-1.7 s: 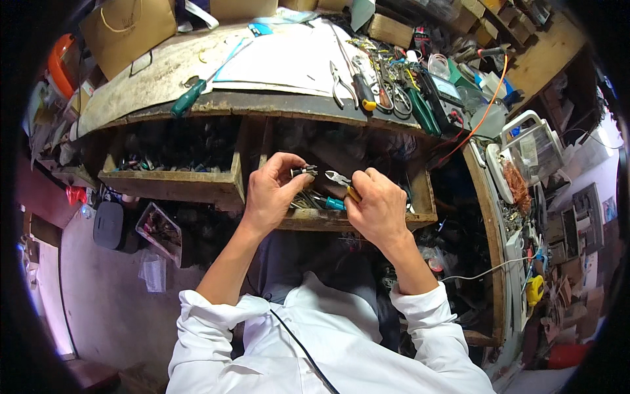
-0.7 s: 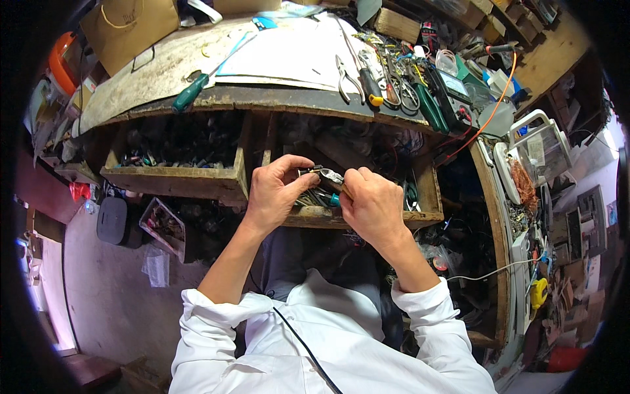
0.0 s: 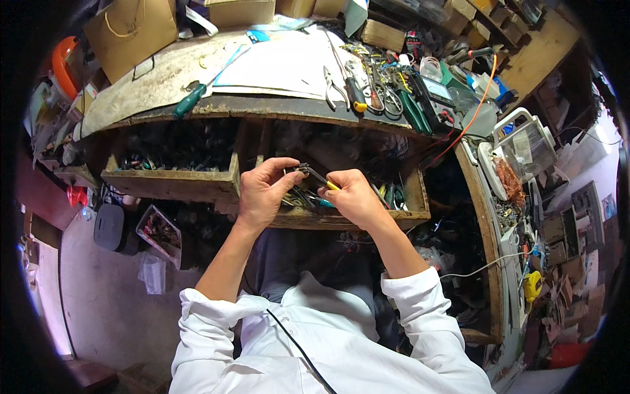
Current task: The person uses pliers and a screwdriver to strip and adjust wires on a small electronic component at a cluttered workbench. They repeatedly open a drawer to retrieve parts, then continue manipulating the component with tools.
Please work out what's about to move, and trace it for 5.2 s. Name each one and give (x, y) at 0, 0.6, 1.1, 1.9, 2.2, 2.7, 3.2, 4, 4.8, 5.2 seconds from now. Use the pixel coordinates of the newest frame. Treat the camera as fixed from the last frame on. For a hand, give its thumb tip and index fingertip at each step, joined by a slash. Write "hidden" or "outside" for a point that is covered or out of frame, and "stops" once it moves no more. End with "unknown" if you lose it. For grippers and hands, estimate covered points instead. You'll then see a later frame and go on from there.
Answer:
yellow-handled cutting pliers: (324, 180) (303, 195) (292, 196) (280, 223) (281, 227) (293, 225) (298, 223) (303, 222) (295, 223) (292, 222)
small black electronic component: (299, 169) (272, 187) (257, 203) (254, 219) (256, 223) (262, 212) (272, 208) (273, 208) (267, 214) (268, 220)
left hand: (297, 174)/(297, 164) (271, 191)/(273, 179) (254, 209)/(255, 192) (261, 229)/(258, 212) (262, 234)/(259, 215) (269, 224)/(267, 207) (273, 223)/(273, 206) (272, 219)/(272, 205) (252, 214)/(272, 216) (255, 217)/(274, 219)
right hand: (322, 193)/(330, 195) (306, 204)/(318, 200) (288, 205)/(313, 205) (299, 224)/(303, 226) (299, 229)/(302, 228) (292, 237)/(308, 236) (291, 242)/(309, 239) (302, 234)/(318, 230) (301, 232)/(311, 227) (302, 231)/(309, 225)

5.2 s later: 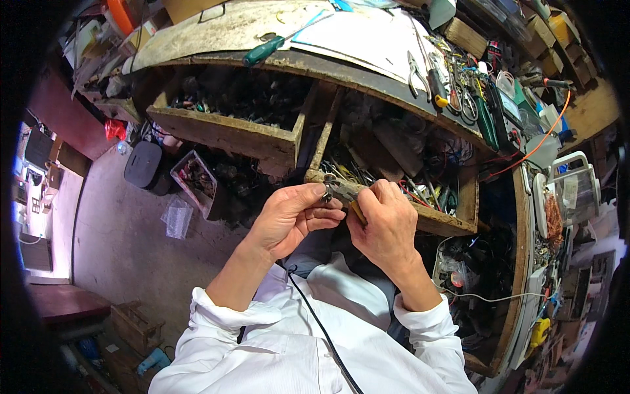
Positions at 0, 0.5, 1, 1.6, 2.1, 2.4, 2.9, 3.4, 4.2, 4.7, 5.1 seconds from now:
yellow-handled cutting pliers: (349, 200) (347, 200) (349, 206) (350, 205) (347, 202) (349, 203) (349, 203) (345, 203) (347, 220) (351, 213) (343, 212)
small black electronic component: (327, 191) (329, 194) (328, 197) (326, 196) (322, 190) (323, 191) (321, 188) (321, 193) (321, 208) (313, 208) (316, 208)
left hand: (314, 185)/(332, 192) (317, 187)/(331, 191) (314, 189)/(329, 195) (318, 192)/(329, 190) (327, 201)/(326, 183) (329, 201)/(326, 181) (326, 199)/(324, 182) (329, 206)/(325, 185) (324, 222)/(326, 205) (307, 210)/(323, 199) (310, 205)/(323, 198)
right hand: (356, 211)/(366, 207) (357, 212)/(365, 209) (347, 220)/(360, 223) (356, 219)/(368, 218) (360, 218)/(368, 217) (362, 215)/(370, 217) (361, 219)/(370, 218) (360, 217)/(367, 217) (363, 230)/(369, 228) (361, 222)/(373, 218) (355, 226)/(362, 220)

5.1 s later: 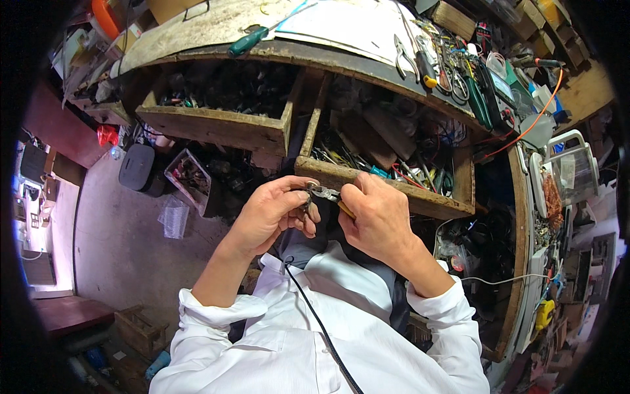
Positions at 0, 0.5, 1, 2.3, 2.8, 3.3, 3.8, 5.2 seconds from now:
yellow-handled cutting pliers: (336, 198) (339, 195) (336, 197) (334, 204) (333, 204) (334, 208) (334, 212) (324, 210)
left hand: (302, 192)/(315, 185) (307, 193)/(319, 177) (310, 198)/(311, 185) (314, 205)/(317, 186) (311, 201)/(321, 188) (317, 203)/(327, 190) (311, 204)/(322, 188) (305, 210)/(304, 184)
right hand: (349, 212)/(356, 205) (350, 210)/(357, 204) (350, 211)/(356, 205) (350, 218)/(354, 217) (347, 217)/(352, 215) (346, 222)/(353, 221) (327, 227)/(339, 233) (330, 227)/(342, 226)

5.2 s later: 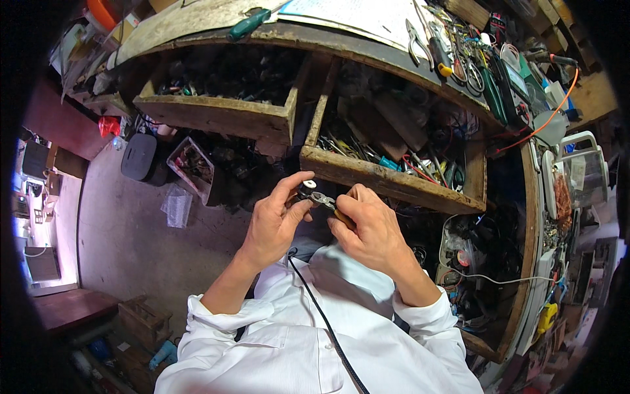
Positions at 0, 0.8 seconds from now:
right hand: (336, 221)/(348, 221) (322, 222)/(335, 233)

